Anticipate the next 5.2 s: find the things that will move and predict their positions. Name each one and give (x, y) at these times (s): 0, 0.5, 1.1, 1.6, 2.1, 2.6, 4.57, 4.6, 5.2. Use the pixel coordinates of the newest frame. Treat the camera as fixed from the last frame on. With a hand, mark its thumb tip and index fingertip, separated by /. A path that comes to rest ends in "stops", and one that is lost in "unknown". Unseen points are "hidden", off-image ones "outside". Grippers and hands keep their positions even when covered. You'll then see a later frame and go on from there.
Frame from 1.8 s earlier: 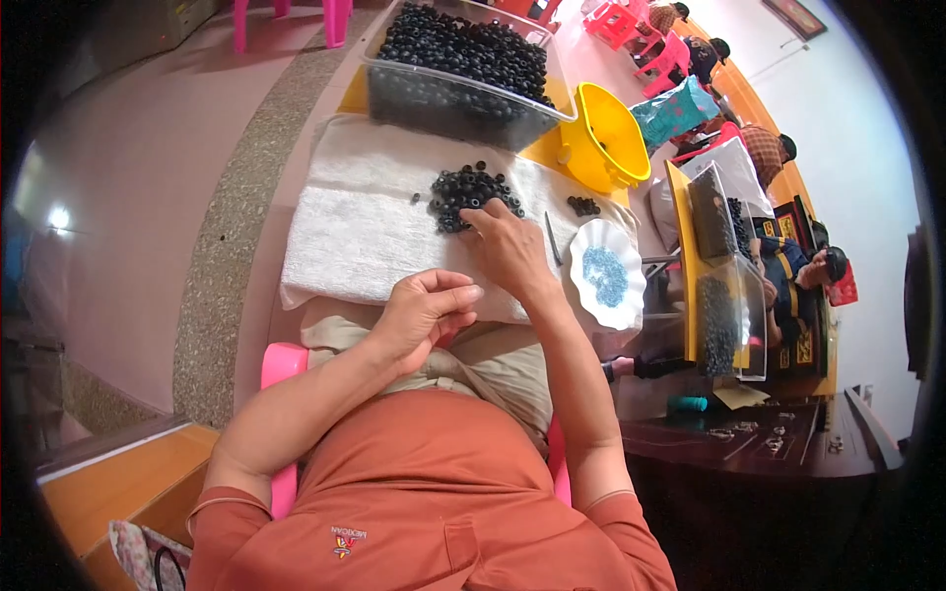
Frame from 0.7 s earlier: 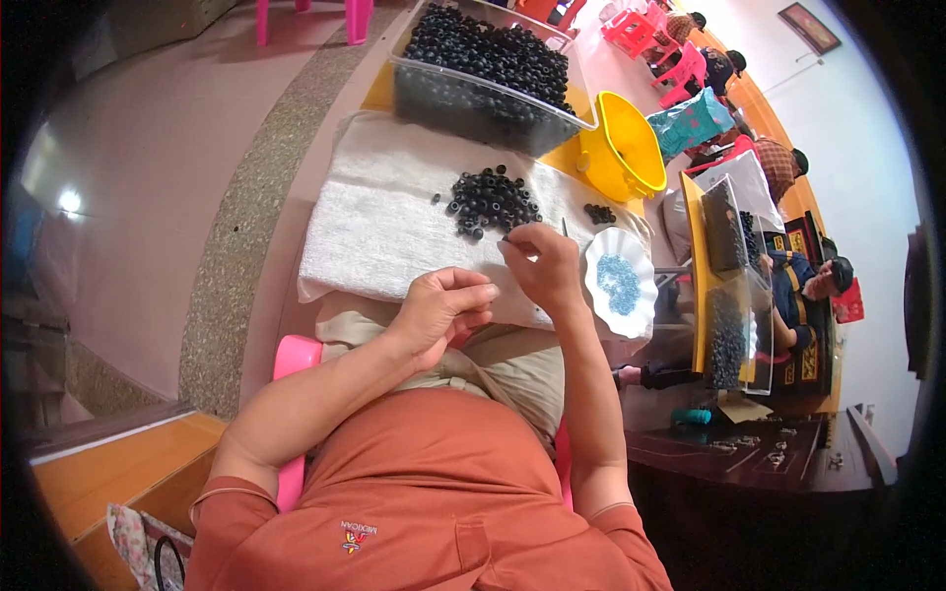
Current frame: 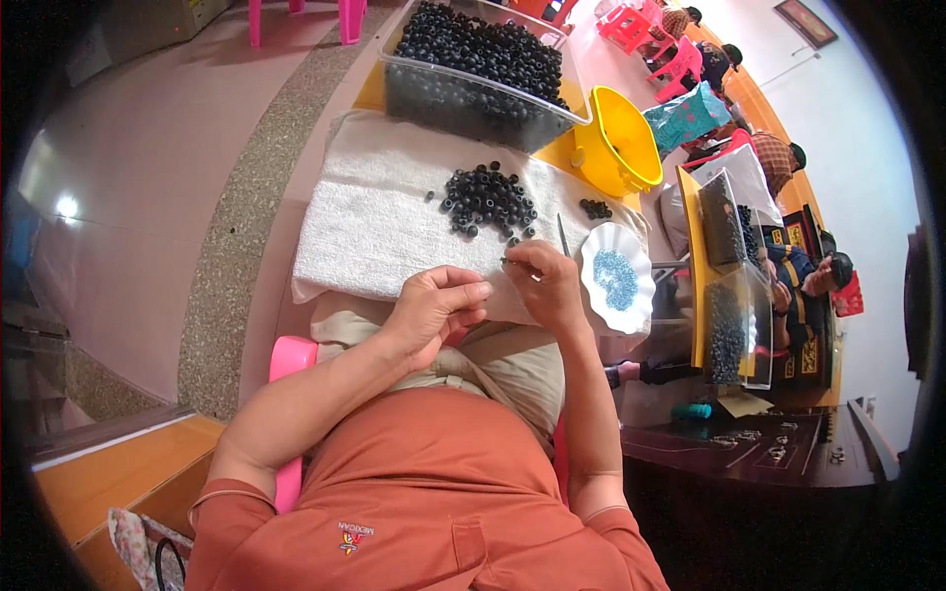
small black bead: (504, 260) (499, 270) (497, 272) hidden hidden hidden (500, 292) (499, 292) (484, 273)
right hand: (514, 266)/(511, 256) (511, 275)/(506, 267) (508, 278)/(503, 270) (509, 282)/(502, 273) (509, 285)/(509, 279) (517, 289)/(510, 281) (505, 300)/(505, 293) (504, 300)/(503, 292) (480, 295)/(489, 265)

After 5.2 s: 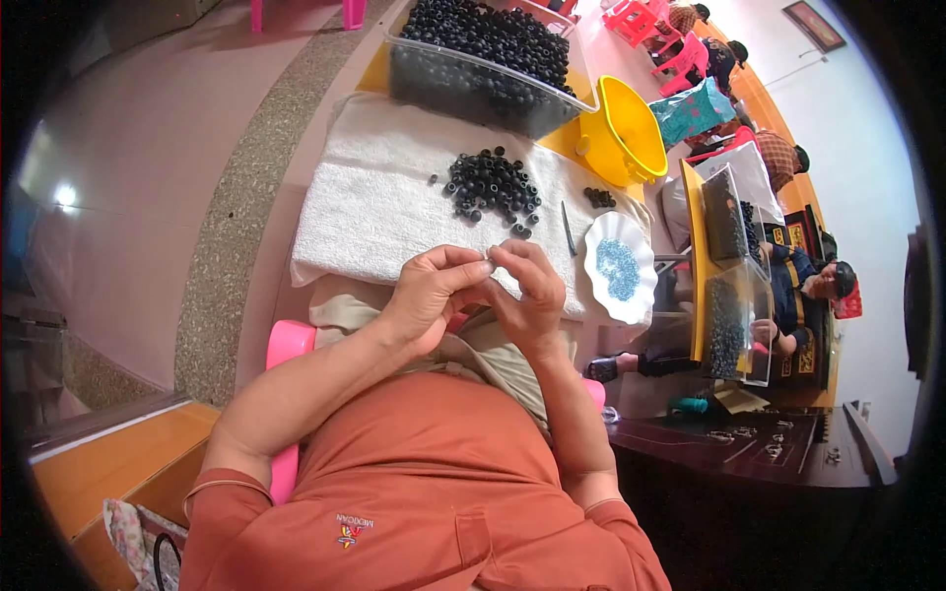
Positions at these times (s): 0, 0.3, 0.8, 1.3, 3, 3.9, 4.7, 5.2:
small black bead: hidden hidden hidden hidden hidden (483, 220) (486, 221) (491, 256)
right hand: (484, 280)/(494, 250) (479, 283)/(490, 258) (483, 276)/(505, 248) (486, 279)/(509, 250) (531, 199)/(533, 185) (476, 226)/(479, 211) (494, 230)/(493, 217) (490, 270)/(492, 251)

